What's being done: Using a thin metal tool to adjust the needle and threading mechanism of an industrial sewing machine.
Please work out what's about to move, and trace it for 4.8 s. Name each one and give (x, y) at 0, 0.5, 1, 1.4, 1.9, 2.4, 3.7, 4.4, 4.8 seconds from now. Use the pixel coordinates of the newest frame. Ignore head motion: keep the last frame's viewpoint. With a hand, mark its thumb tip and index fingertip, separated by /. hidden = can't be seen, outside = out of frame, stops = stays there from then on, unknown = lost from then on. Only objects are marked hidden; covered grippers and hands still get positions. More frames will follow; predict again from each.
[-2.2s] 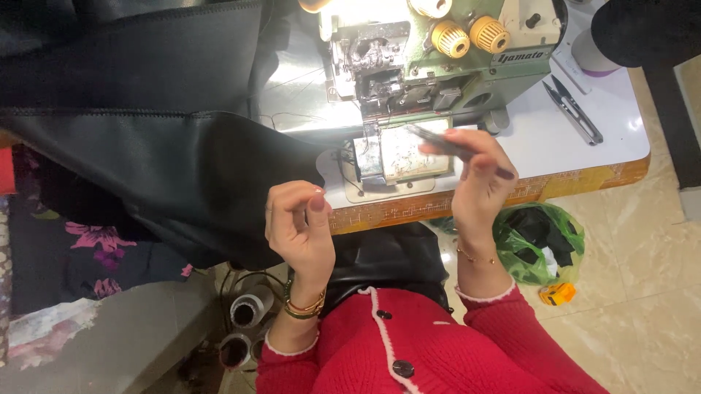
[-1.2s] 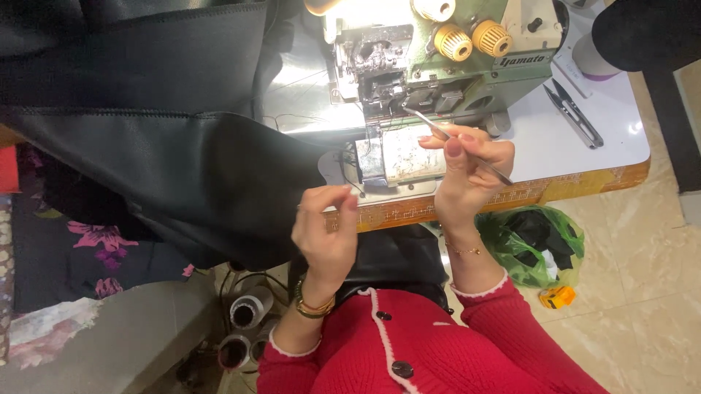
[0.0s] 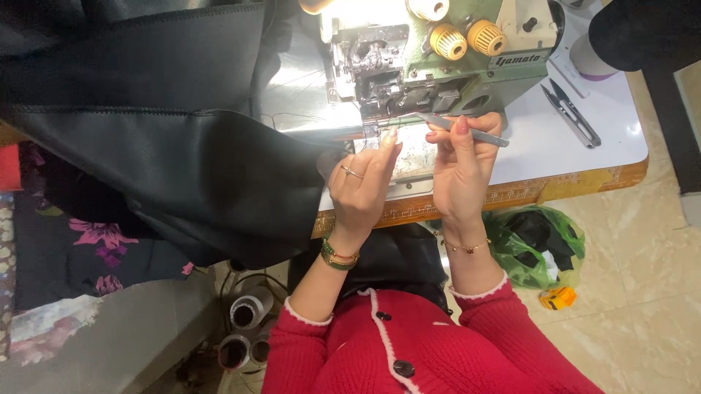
metal tweezers: (464, 129) (460, 137) (471, 146) (468, 161) (447, 182) (447, 190) (401, 137) (412, 135) (414, 128)
left hand: (397, 145)/(396, 133) (380, 154)/(379, 152) (410, 202)/(411, 203) (372, 165)/(382, 172) (368, 158)/(386, 167) (369, 157)/(384, 168) (350, 216)/(348, 215) stops
right hand: (465, 125)/(470, 130) (458, 130)/(464, 133) (475, 141)/(479, 141) (469, 162)/(472, 159) (425, 182)/(436, 180) (423, 186)/(435, 187) (396, 132)/(399, 141) (406, 120)/(411, 134) (400, 111)/(407, 128)

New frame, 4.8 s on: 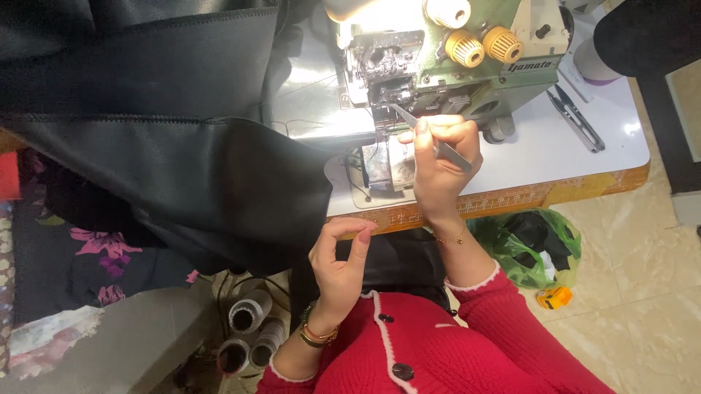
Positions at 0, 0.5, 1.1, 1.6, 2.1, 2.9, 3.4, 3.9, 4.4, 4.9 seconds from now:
metal tweezers: (432, 138) (434, 139) (436, 133) (434, 132) (431, 138) (434, 138) (431, 133) (432, 136) (430, 132) (434, 123)
left hand: (366, 227)/(366, 229) (366, 228)/(367, 229) (366, 228)/(367, 229) (367, 229)/(368, 231) (369, 230)/(369, 231) (370, 231)/(371, 234) (371, 232)/(371, 233) (376, 233)/(374, 235) (375, 235)/(374, 237) (376, 240)/(374, 238)
right hand: (417, 121)/(424, 138) (420, 120)/(428, 139) (422, 115)/(431, 132) (423, 115)/(431, 130) (418, 120)/(426, 135) (420, 120)/(429, 135) (419, 116)/(428, 133) (421, 122)/(431, 136) (421, 116)/(430, 132) (426, 108)/(439, 127)

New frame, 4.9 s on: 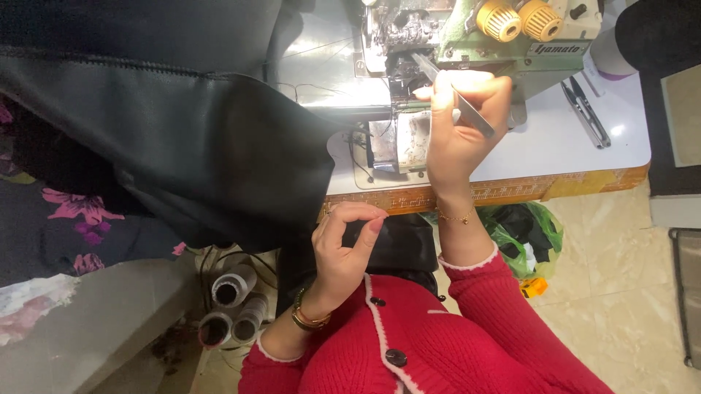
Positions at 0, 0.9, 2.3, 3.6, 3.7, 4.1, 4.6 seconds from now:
metal tweezers: (453, 96) (493, 169) (580, 169) (646, 68) (650, 61) (509, 173) (463, 188)
left hand: (379, 218)/(377, 216) (388, 204)/(384, 198) (435, 178)/(441, 179) (428, 165)/(436, 154) (423, 159)/(430, 153) (412, 151)/(427, 143) (393, 151)/(415, 139)
right hand: (447, 79)/(458, 101) (491, 154)/(505, 169) (573, 145)/(590, 157) (646, 15)/(621, 21) (689, 56)/(661, 38) (483, 174)/(493, 164) (434, 186)/(450, 184)

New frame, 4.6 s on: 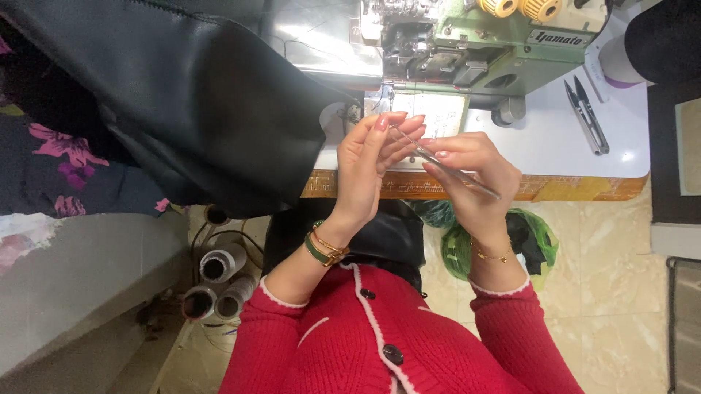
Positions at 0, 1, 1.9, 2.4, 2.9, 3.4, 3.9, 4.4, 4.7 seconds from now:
metal tweezers: (447, 165) (465, 170) (472, 168) (472, 169) (471, 171) (458, 171) (448, 172) stops
left hand: (381, 122)/(406, 114) (397, 131)/(403, 117) (398, 138)/(409, 131) (396, 137)/(398, 142) (392, 141)/(379, 152) (366, 128)/(364, 148) stops
right hand: (419, 162)/(434, 160) (450, 164)/(460, 171) (455, 164)/(474, 173) (455, 166)/(473, 173) (449, 169)/(469, 172) (429, 169)/(451, 172) (416, 168)/(432, 170) stops

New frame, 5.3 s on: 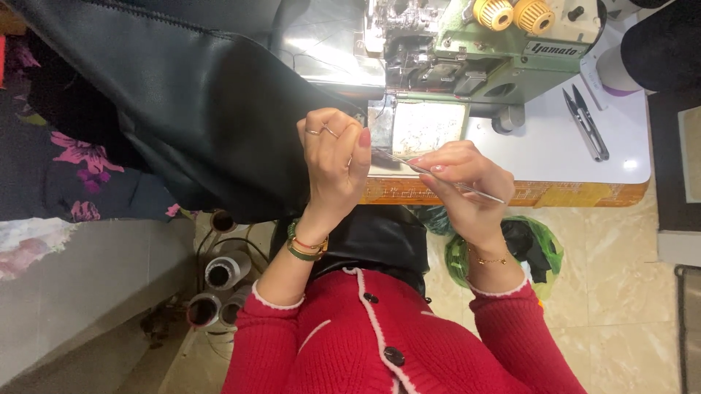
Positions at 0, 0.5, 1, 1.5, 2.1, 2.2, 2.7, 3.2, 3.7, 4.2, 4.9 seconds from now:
metal tweezers: (448, 181) (446, 180) (445, 183) (449, 182) (472, 94) (461, 83) (457, 79) stops
left hand: (364, 134)/(362, 158) (363, 133)/(358, 159) (366, 132)/(358, 159) (355, 134)/(354, 156) (328, 178)/(337, 184) (325, 180)/(335, 184) (328, 184)/(339, 187) stops
right hand: (417, 172)/(430, 179) (415, 174)/(430, 180) (412, 176)/(425, 183) (419, 172)/(430, 179) (448, 82)/(464, 92) (444, 72)/(454, 81) (437, 67)/(451, 82) stops

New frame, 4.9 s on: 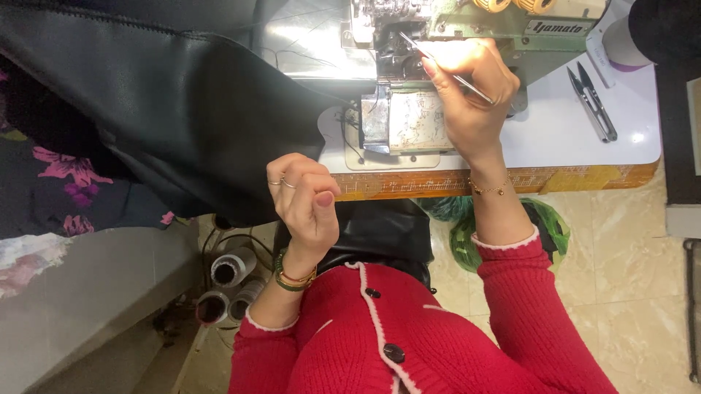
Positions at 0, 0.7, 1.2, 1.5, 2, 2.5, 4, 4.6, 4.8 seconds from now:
metal tweezers: (447, 70) (445, 69) (442, 69) (442, 70) (441, 70) (448, 76) (477, 163) (452, 159) (455, 155)
left hand: (319, 195)/(335, 193) (318, 194)/(332, 194) (319, 196)/(333, 194) (318, 196)/(332, 194) (318, 196)/(332, 194) (319, 195)/(333, 195) (389, 123)/(413, 117) (379, 118)/(412, 113) (368, 117)/(399, 103)
right hand: (428, 57)/(446, 76) (426, 55)/(442, 72) (422, 59)/(436, 67) (424, 60)/(442, 75) (423, 59)/(441, 74) (436, 69)/(452, 76) (456, 163)/(483, 167) (428, 153)/(442, 161) (438, 149)/(452, 157)

